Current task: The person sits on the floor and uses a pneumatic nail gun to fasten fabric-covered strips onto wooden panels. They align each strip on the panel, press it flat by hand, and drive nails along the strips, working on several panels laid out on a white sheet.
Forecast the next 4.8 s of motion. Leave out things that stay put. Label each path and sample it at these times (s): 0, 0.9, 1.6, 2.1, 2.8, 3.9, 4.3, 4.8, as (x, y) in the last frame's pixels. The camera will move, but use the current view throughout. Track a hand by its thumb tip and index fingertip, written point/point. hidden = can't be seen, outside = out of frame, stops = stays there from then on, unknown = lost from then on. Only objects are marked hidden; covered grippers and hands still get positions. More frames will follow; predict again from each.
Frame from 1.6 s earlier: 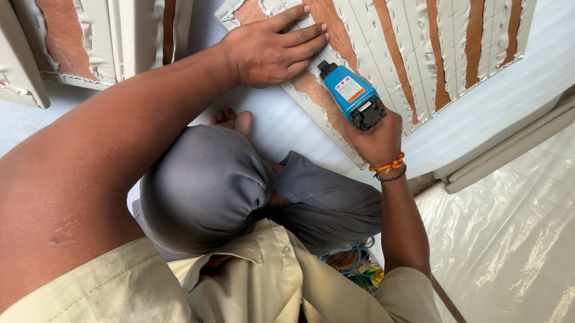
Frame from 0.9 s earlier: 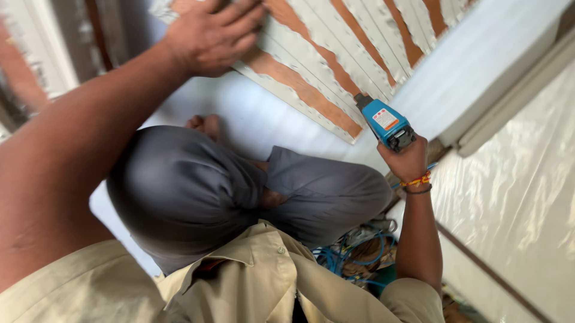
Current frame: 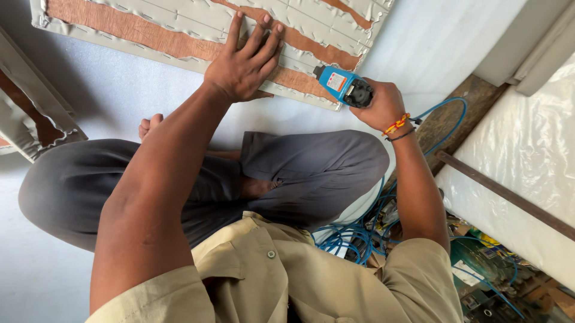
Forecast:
blue pneumatic nail gun: (343, 85) (352, 84) (339, 78) (327, 73) (325, 71) (304, 63) (307, 60) (399, 101)
square panel of joined fabric-covered strips: (234, 22) (274, 34) (280, 28) (281, 25) (286, 25) (288, 9) (289, 9) (256, 6)
left hand: (272, 81)/(277, 40) (279, 84)/(283, 40) (277, 89)/(284, 37) (277, 90)/(284, 38) (275, 90)/(279, 40) (281, 63)/(254, 22) (279, 63)/(253, 27) (277, 61)/(249, 23)
right hand: (351, 101)/(354, 88) (357, 101)/(363, 87) (345, 93)/(351, 78) (329, 91)/(342, 78) (329, 90)/(340, 75) (326, 80)/(327, 61) (332, 76)/(337, 62) (386, 112)/(403, 95)

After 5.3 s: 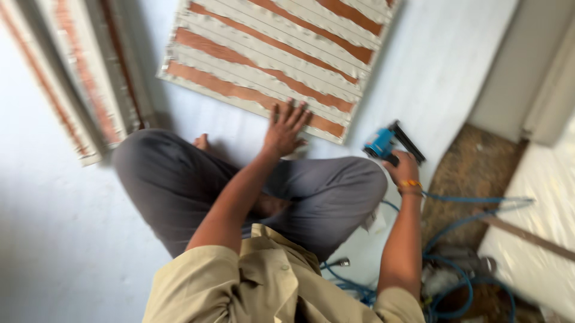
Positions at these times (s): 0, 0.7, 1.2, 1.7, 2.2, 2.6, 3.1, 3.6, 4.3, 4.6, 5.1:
square panel of joined fabric-covered strips: (279, 49) (285, 28) (286, 33) (285, 30) (288, 38) (289, 37) (288, 38) (291, 38) (295, 32) (292, 24) (278, 22)
left hand: (309, 143)/(311, 109) (291, 139)/(278, 108) (282, 121)/(271, 113) (277, 114)/(260, 99) (274, 109)/(254, 94) (281, 116)/(268, 106) (284, 118)/(279, 118) (279, 117)/(270, 113) (267, 102)/(237, 85) (272, 124)/(241, 102) (227, 100)/(198, 82)
right hand: (380, 160)/(392, 146) (346, 119)/(351, 110) (331, 112)/(331, 92) (324, 113)/(343, 91) (306, 127)/(315, 115) (308, 124)/(322, 125) (307, 129)/(317, 128) (297, 128)/(304, 128) (281, 134)/(281, 128) (283, 139)/(284, 134) (285, 145)/(288, 133)

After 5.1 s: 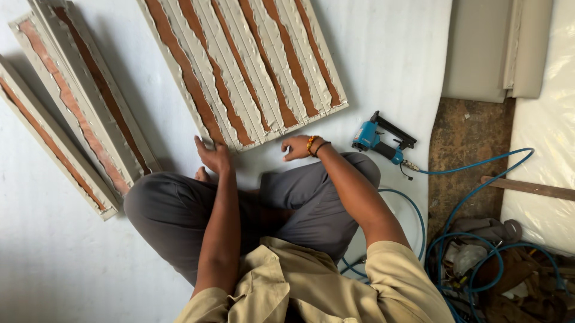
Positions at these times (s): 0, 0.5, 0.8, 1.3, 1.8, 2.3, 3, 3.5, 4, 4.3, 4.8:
square panel of joined fabric-covered strips: (244, 58) (251, 71) (256, 80) (258, 74) (234, 48) (247, 44) stops
fabric-covered wooden strip: (519, 43) (519, 43) (519, 43) (519, 43) (519, 43) (519, 43) (519, 43) (519, 43) (476, 37) (509, 54) (487, 47)
left hand: (215, 137)/(186, 128) (233, 142)/(201, 130) (236, 143)/(201, 131) (222, 137)/(196, 130) (225, 131)/(189, 125) (231, 135)/(203, 116) (350, 118)/(359, 105) (381, 91)/(397, 84) (382, 94)/(404, 82) (385, 95)/(408, 84) (414, 76)/(410, 63)
right hand: (276, 164)/(277, 152) (325, 116)/(332, 96) (316, 121)/(315, 101) (285, 160)/(270, 146) (317, 96)/(343, 72) (326, 82)/(331, 73) (397, 102)/(399, 99) (389, 100)/(393, 106) (433, 64)/(458, 55) (488, 101)/(468, 89) (445, 149)/(425, 124)

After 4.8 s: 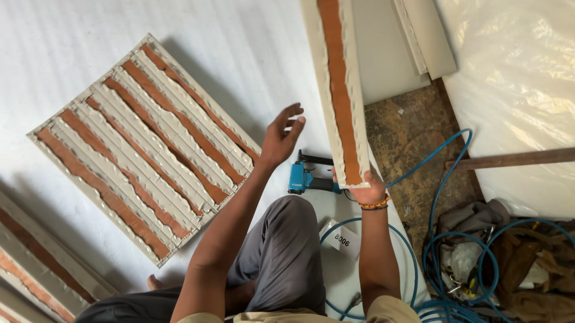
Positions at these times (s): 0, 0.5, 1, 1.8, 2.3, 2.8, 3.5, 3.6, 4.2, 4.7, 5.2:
fabric-covered wooden strip: (338, 81) (257, 104) (108, 170) (7, 255) (29, 252) (53, 250) stops
fabric-covered wooden strip: (431, 36) (431, 36) (431, 36) hidden hidden (432, 44) (384, 42) (298, 75) (99, 210) (88, 232) (52, 284)
left hand: (303, 120)/(298, 105) (282, 114)/(260, 102) (140, 153)/(89, 154) (34, 292)/outside (392, 86)/(376, 65) (363, 29)/(389, 27) (152, 180)/(140, 162) (187, 159)/(184, 139) (188, 172)/(208, 165) (182, 180)/(164, 163) (139, 195)/(124, 173)
right hand: (369, 173)/(345, 152) (356, 189)/(330, 170) (231, 226)/(221, 199) (240, 220)/(230, 203) (400, 73)/(406, 71) (449, 46)/(443, 50) (381, 86)/(413, 78) (327, 152)/(341, 136) (252, 259)/(258, 230) (256, 257)/(255, 234) (254, 263)/(251, 241)

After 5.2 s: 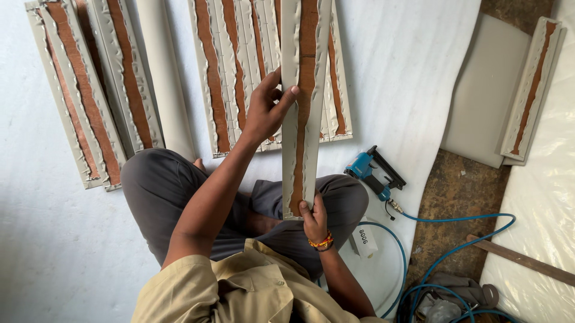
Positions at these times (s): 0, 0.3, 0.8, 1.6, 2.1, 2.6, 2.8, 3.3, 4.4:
fabric-covered wooden strip: (304, 99) (298, 97) (299, 92) (310, 95) (314, 94) (331, 90) (329, 88) (330, 89) (254, 111)
left hand: (297, 88)/(292, 65) (288, 91)/(285, 66) (286, 113)/(264, 64) (298, 115)/(290, 113) (293, 114)/(283, 106) (295, 112)/(286, 94) (302, 114)/(279, 95) (293, 111)/(282, 94) (242, 114)/(228, 102)
right hand: (303, 203)/(305, 187) (302, 203)/(303, 185) (305, 202)/(316, 184) (306, 205)/(317, 187) (306, 207)/(316, 188) (308, 209)/(320, 191) (308, 207)/(321, 188) (309, 211)/(318, 192) (284, 207)/(291, 186)

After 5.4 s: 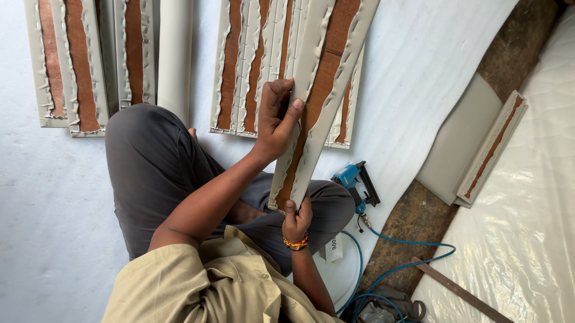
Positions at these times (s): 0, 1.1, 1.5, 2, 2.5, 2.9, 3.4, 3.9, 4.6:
square panel of joined fabric-covered strips: (279, 58) (279, 58) (279, 58) (279, 58) (292, 59) (289, 61) (291, 55) (296, 56) (298, 66)
fabric-covered wooden strip: (319, 97) (323, 97) (328, 94) (320, 107) (456, 120) (417, 104) (381, 79) (371, 75) (371, 96)
left hand: (298, 103)/(293, 86) (301, 107)/(296, 88) (304, 106)/(299, 89) (309, 112)/(302, 96) (247, 85)/(237, 62) (244, 85)/(215, 52) stops
right hand: (290, 201)/(299, 183) (290, 200)/(298, 183) (288, 196)/(297, 180) (285, 188)/(293, 173) (395, 173)/(401, 164) (396, 127)/(393, 133) (372, 108)/(373, 117) (365, 104)/(367, 109) (367, 101)/(372, 104)

